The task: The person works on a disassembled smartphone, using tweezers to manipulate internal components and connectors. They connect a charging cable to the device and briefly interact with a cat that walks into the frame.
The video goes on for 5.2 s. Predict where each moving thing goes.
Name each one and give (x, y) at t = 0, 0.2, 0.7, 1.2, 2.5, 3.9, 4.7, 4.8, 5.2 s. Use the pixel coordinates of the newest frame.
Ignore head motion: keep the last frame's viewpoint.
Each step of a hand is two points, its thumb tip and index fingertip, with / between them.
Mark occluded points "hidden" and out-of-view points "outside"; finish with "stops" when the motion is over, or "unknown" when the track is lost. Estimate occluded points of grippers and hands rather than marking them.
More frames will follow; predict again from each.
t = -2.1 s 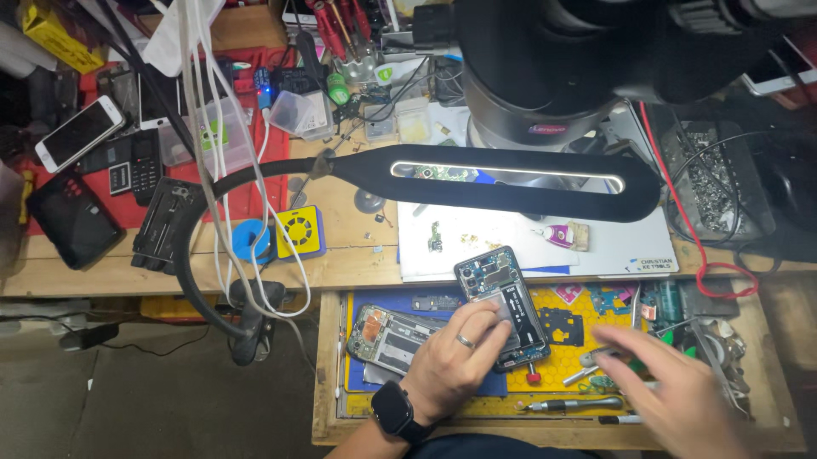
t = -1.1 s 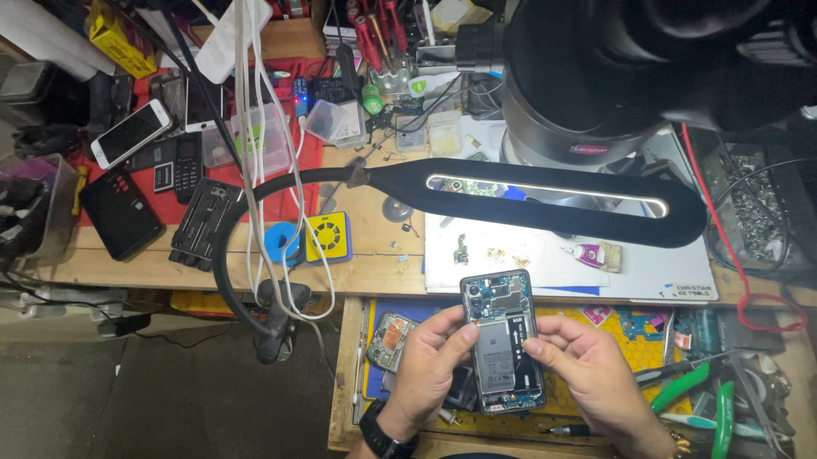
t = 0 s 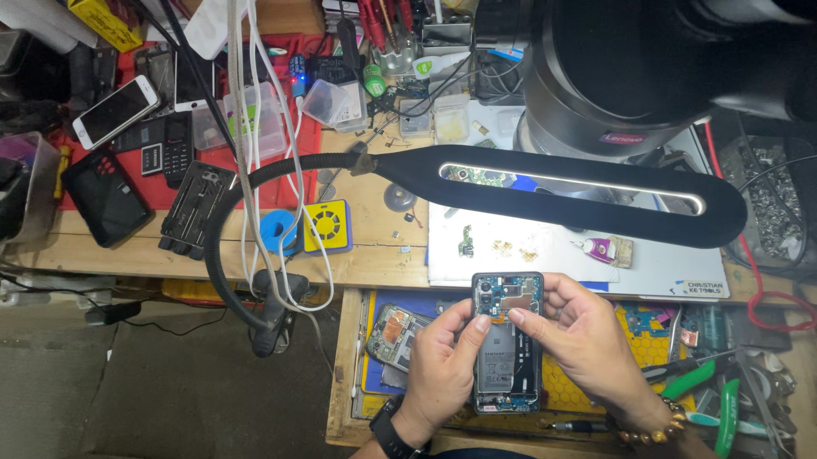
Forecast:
opened smartphone with exposed battery: (507, 342) (509, 339) (516, 335) (518, 334) (517, 323) stops
left hand: (486, 320)/(499, 312) (490, 316)/(502, 304) (501, 317)/(512, 296) (505, 313)/(512, 297) (503, 313)/(505, 285) stops
right hand: (517, 315)/(513, 290) (516, 311)/(511, 286) (523, 306)/(517, 281) (532, 296)/(518, 283) (528, 318)/(522, 292) (526, 318)/(520, 301) stops

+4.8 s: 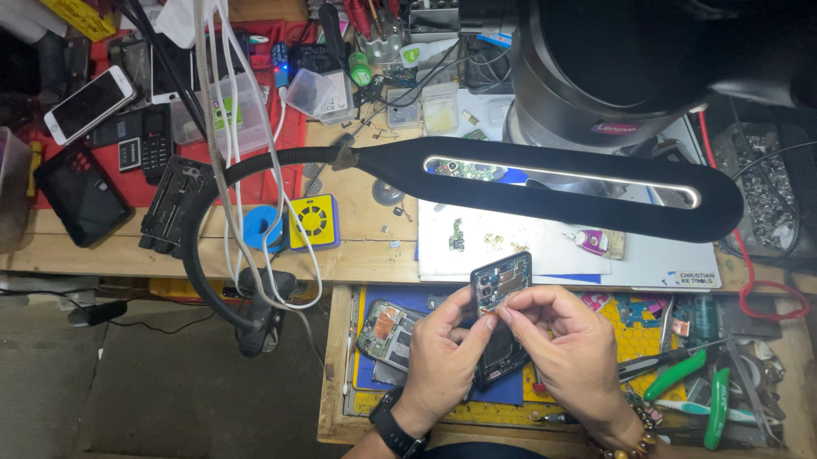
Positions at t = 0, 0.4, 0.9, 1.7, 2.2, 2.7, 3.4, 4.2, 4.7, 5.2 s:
opened smartphone with exposed battery: (502, 320) (499, 322) (500, 325) (500, 323) (505, 324) (511, 321) (509, 308) (526, 277) (507, 297) (518, 293)
gray charging cable with yellow tag: (249, 255) (249, 255) (249, 255) (249, 255) (249, 255) (249, 255) (249, 255) (249, 255) (249, 255) (275, 316)
left hand: (492, 319)/(491, 285) (489, 318)/(493, 288) (486, 313)/(494, 293) (486, 303)/(490, 285) (494, 306)/(497, 287) (501, 301)/(503, 278) (487, 289)/(493, 268) (332, 347)/(316, 329) (309, 402)/(304, 388) (390, 443)/(381, 421)
right hand: (509, 316)/(507, 303) (507, 317)/(507, 304) (511, 315)/(512, 303) (511, 302)/(528, 253) (508, 299)/(528, 262) (512, 288)/(533, 256) (537, 341)/(520, 308) (551, 308)/(539, 278) (535, 330)/(518, 296) (546, 328)/(532, 292)

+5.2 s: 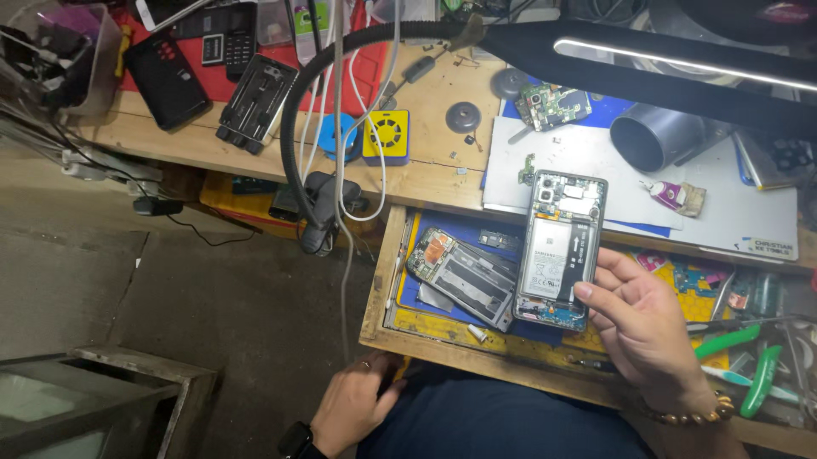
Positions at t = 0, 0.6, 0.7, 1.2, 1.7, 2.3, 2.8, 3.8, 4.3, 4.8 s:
opened smartphone with exposed battery: (560, 251) (551, 257) (556, 254) (558, 236) (548, 242) (547, 242) (528, 244) (530, 244) (527, 230) (517, 222)
gray charging cable with yellow tag: (338, 198) (369, 179) (379, 173) (349, 163) (333, 171) (323, 178) stops
left hand: (401, 384)/(394, 363) (338, 404)/(342, 403) (407, 396)/(403, 392) (505, 320)/(517, 335) (500, 322)/(513, 338) (500, 321)/(512, 338) (486, 304)/(507, 316) (495, 238)/(516, 258) (492, 214)/(520, 228) (487, 210)/(508, 227)
right hand: (586, 288)/(575, 253) (577, 294)/(566, 259) (579, 289)/(570, 255) (578, 270)/(570, 235) (566, 276)/(559, 242) (555, 279)/(552, 240) (543, 280)/(534, 246) (545, 276)/(534, 244) (544, 262)/(531, 229) (537, 255)/(518, 217)

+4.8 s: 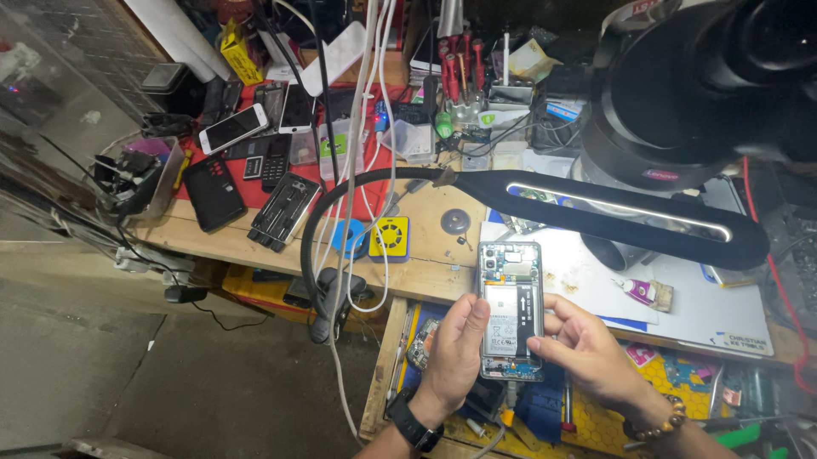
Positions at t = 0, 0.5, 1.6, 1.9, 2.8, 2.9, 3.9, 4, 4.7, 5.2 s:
opened smartphone with exposed battery: (511, 311) (525, 325) (534, 349) stops
left hand: (481, 301)/(502, 316) (508, 289)/(523, 285) (528, 321)/(534, 303) (528, 320)/(533, 303) (528, 320)/(533, 304) (527, 320)/(533, 304) (529, 326)/(535, 308) (529, 323)/(537, 306) (529, 325)/(537, 309) (540, 328)/(540, 306)
right hand: (532, 342)/(513, 305) (544, 349)/(527, 316) (546, 324)/(536, 309) (547, 324)/(536, 309) (554, 326)/(539, 313) (554, 328)/(539, 313) (553, 331)/(540, 320) (553, 331)/(542, 316) (550, 330)/(538, 308) (553, 329)/(539, 307)

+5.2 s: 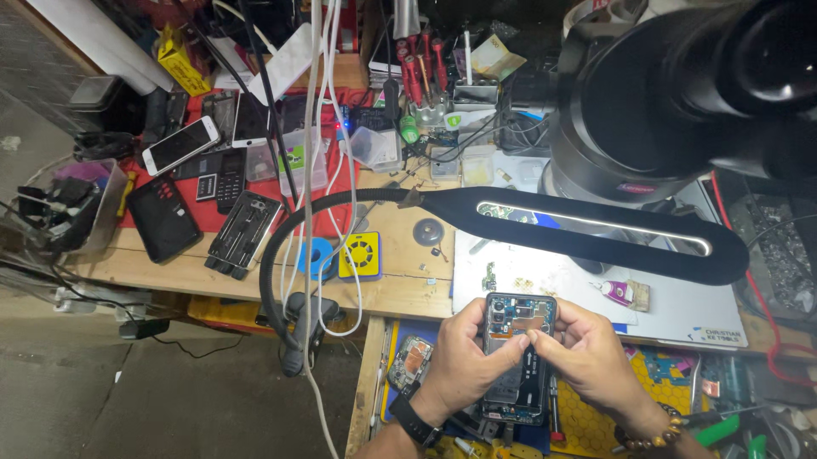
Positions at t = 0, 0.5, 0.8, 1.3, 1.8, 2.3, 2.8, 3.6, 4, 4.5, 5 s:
opened smartphone with exposed battery: (517, 358) (515, 359) (515, 358) (513, 361) (509, 353) (511, 340) (507, 339) (508, 339) (508, 340) (504, 340) (499, 342)
left hand: (521, 337)/(520, 314) (519, 336)/(517, 314) (518, 336)/(517, 315) (519, 336)/(513, 319) (510, 328)/(510, 305) (512, 335)/(508, 302) (506, 344)/(508, 331) (506, 359)/(507, 328) (503, 352)/(505, 330) (490, 340)/(502, 331) (490, 328)/(500, 323)
right hand: (534, 333)/(518, 310) (531, 336)/(517, 313) (531, 337)/(517, 317) (528, 340)/(515, 320) (527, 338)/(515, 321) (530, 343)/(519, 334) (531, 340)/(519, 336) (532, 337)/(519, 330) (530, 339)/(517, 335) (528, 337)/(514, 334) (525, 335)/(510, 339)

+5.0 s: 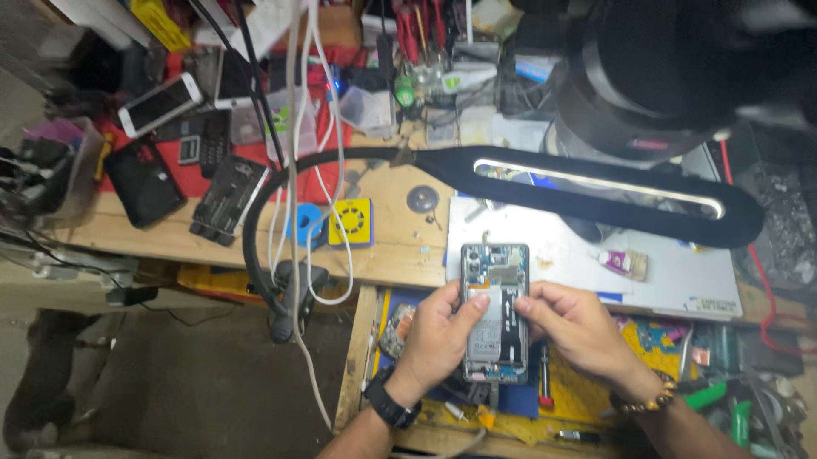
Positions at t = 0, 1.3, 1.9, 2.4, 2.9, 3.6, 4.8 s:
opened smartphone with exposed battery: (494, 312) (508, 328) (508, 328) (503, 329) stops
left hand: (485, 298)/(496, 293) (498, 304)/(502, 306) (498, 304)/(501, 313) (492, 302)/(499, 310) stops
right hand: (521, 306)/(504, 309) (513, 308)/(513, 296) (511, 306)/(512, 300) (532, 324)/(514, 294) (524, 319)/(506, 292) (533, 322)/(507, 286) (533, 315)/(510, 283)

